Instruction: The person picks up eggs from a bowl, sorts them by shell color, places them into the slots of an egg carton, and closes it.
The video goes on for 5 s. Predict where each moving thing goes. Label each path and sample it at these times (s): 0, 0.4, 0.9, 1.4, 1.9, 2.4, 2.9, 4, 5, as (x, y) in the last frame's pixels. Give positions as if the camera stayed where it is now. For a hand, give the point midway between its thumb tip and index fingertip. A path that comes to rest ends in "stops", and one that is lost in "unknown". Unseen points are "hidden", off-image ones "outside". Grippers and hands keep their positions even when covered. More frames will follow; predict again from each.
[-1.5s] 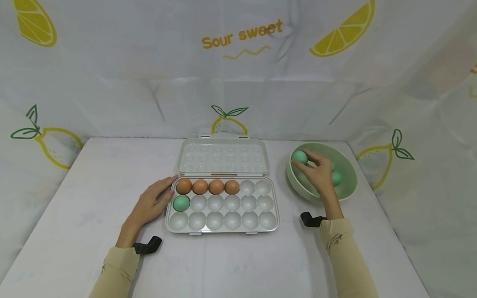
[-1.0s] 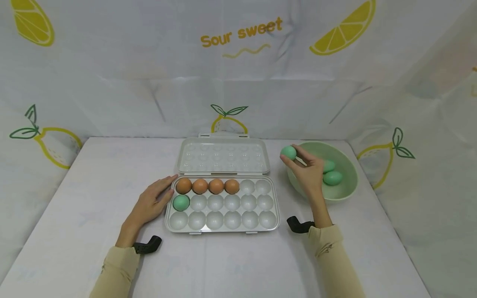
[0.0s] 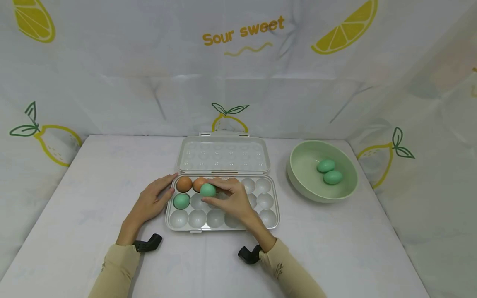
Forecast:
green egg: (208, 191) (199, 201) stops
green egg: (326, 166) (326, 166) (326, 166) (326, 166) (326, 166) (326, 166) (326, 166) (324, 162) (304, 162)
right hand: (211, 192) (200, 202) (198, 205) (203, 199) (259, 167) (328, 152) (333, 157) (329, 159) (308, 164)

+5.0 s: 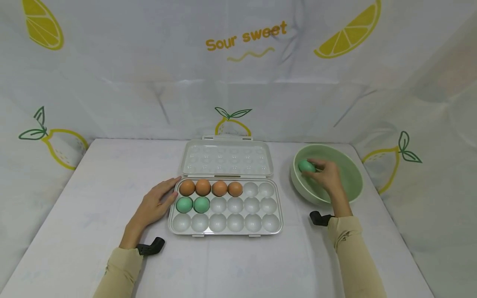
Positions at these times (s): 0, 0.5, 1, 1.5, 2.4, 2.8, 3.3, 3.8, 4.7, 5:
green egg: (306, 166) (303, 167) (303, 167) (303, 160) (293, 155) (272, 163) (247, 178) (229, 193) (218, 205) (219, 205)
right hand: (312, 167) (307, 168) (306, 167) (308, 160) (299, 152) (276, 163) (250, 179) (231, 195) (219, 207) (219, 208)

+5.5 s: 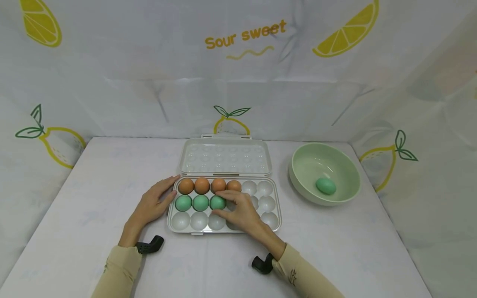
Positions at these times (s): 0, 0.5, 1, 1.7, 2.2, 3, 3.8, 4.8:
green egg: (326, 186) (326, 186) (326, 186) (326, 186) (326, 186) (326, 186) (310, 180) (303, 171)
right hand: (218, 204) (249, 179) (301, 159) (327, 171) (327, 181) (324, 187) (311, 181) (306, 171)

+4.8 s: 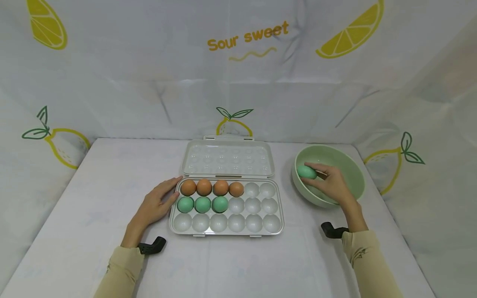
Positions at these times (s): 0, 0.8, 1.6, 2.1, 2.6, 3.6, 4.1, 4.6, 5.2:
green egg: (306, 172) (292, 167) (245, 189) (236, 202) stops
right hand: (309, 173) (296, 167) (247, 190) (238, 203) (238, 207) (281, 177) stops

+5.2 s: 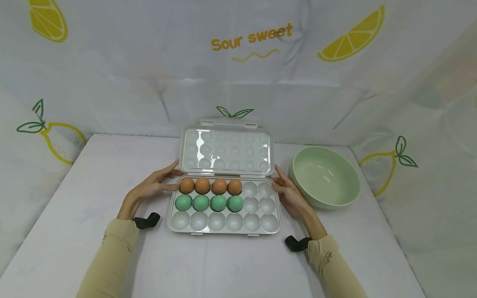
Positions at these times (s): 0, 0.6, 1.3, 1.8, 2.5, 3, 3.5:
white egg carton lid: (227, 150) (228, 151) (226, 199) stops
left hand: (184, 173) (182, 175) (179, 188) (193, 213) (205, 223) stops
right hand: (280, 173) (286, 171) (278, 189) (271, 214) (260, 225) stops

